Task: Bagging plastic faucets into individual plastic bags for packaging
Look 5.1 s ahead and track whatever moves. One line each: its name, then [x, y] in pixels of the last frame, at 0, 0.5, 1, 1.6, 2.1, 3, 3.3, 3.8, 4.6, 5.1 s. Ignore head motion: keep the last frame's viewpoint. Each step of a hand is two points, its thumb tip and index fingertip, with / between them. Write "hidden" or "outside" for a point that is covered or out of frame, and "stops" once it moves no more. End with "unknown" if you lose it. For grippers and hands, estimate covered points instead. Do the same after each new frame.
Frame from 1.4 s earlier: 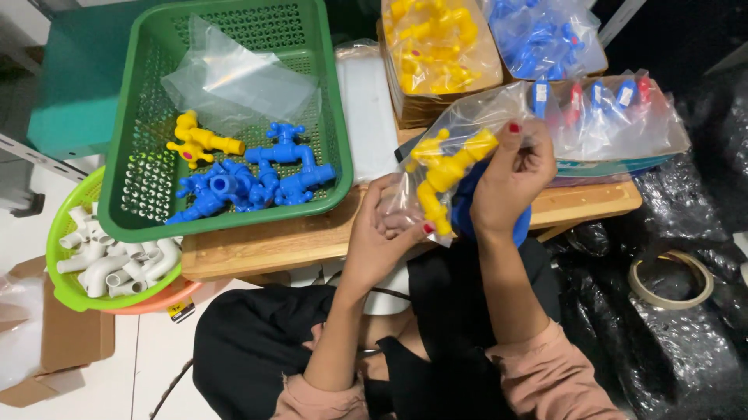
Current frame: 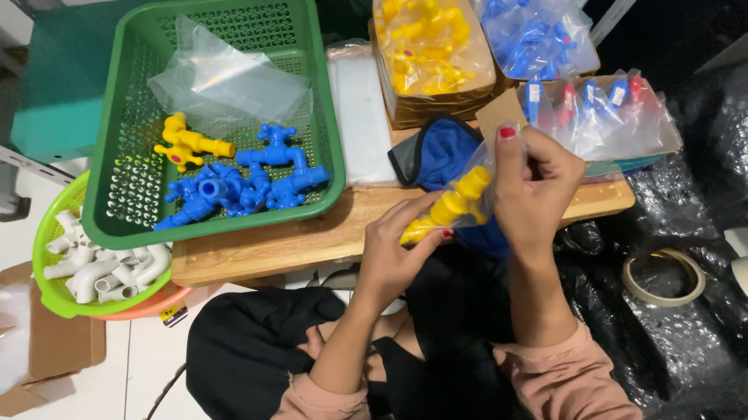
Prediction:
yellow plastic faucet in a clear bag: [448, 207] [434, 209] [419, 196] [415, 208] [435, 224] [427, 214] [424, 227] [427, 227] [412, 236] [429, 269]
left hand: [447, 229]/[442, 191] [450, 252]/[426, 186] [407, 187]/[412, 163] [400, 185]/[405, 167] [435, 205]/[435, 211] [404, 191]/[416, 190] [390, 207]/[372, 204] [454, 257]/[435, 203] [419, 241]/[411, 204] [431, 235]/[450, 236]
right hand: [506, 129]/[510, 185] [457, 142]/[476, 184] [508, 179]/[454, 152] [492, 209]/[475, 181] [480, 182]/[487, 179] [457, 188]/[437, 194] [453, 191]/[448, 192] [462, 188]/[468, 171] [451, 236]/[417, 215] [443, 294]/[455, 217]

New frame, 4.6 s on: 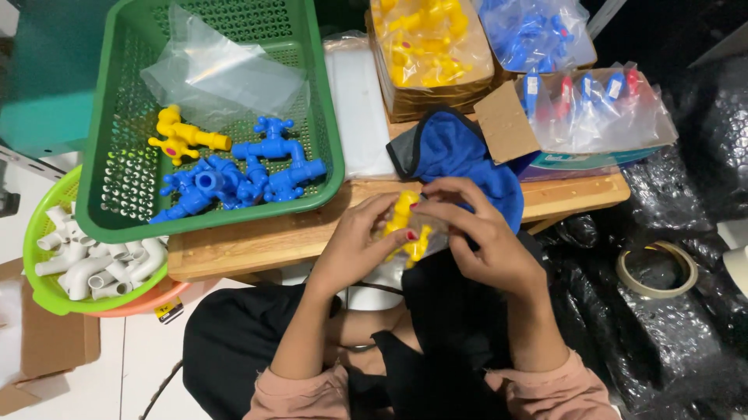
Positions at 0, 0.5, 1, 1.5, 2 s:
yellow plastic faucet in a clear bag: [410, 230] [427, 262] [429, 283] [429, 299] [429, 232]
left hand: [417, 235]/[408, 198] [429, 228]/[448, 229] [436, 242]/[453, 255] [429, 266]/[447, 263] [399, 211]/[409, 192]
right hand: [449, 229]/[415, 208] [441, 286]/[453, 209] [487, 281]/[459, 246] [497, 297]/[451, 265] [468, 275]/[466, 182]

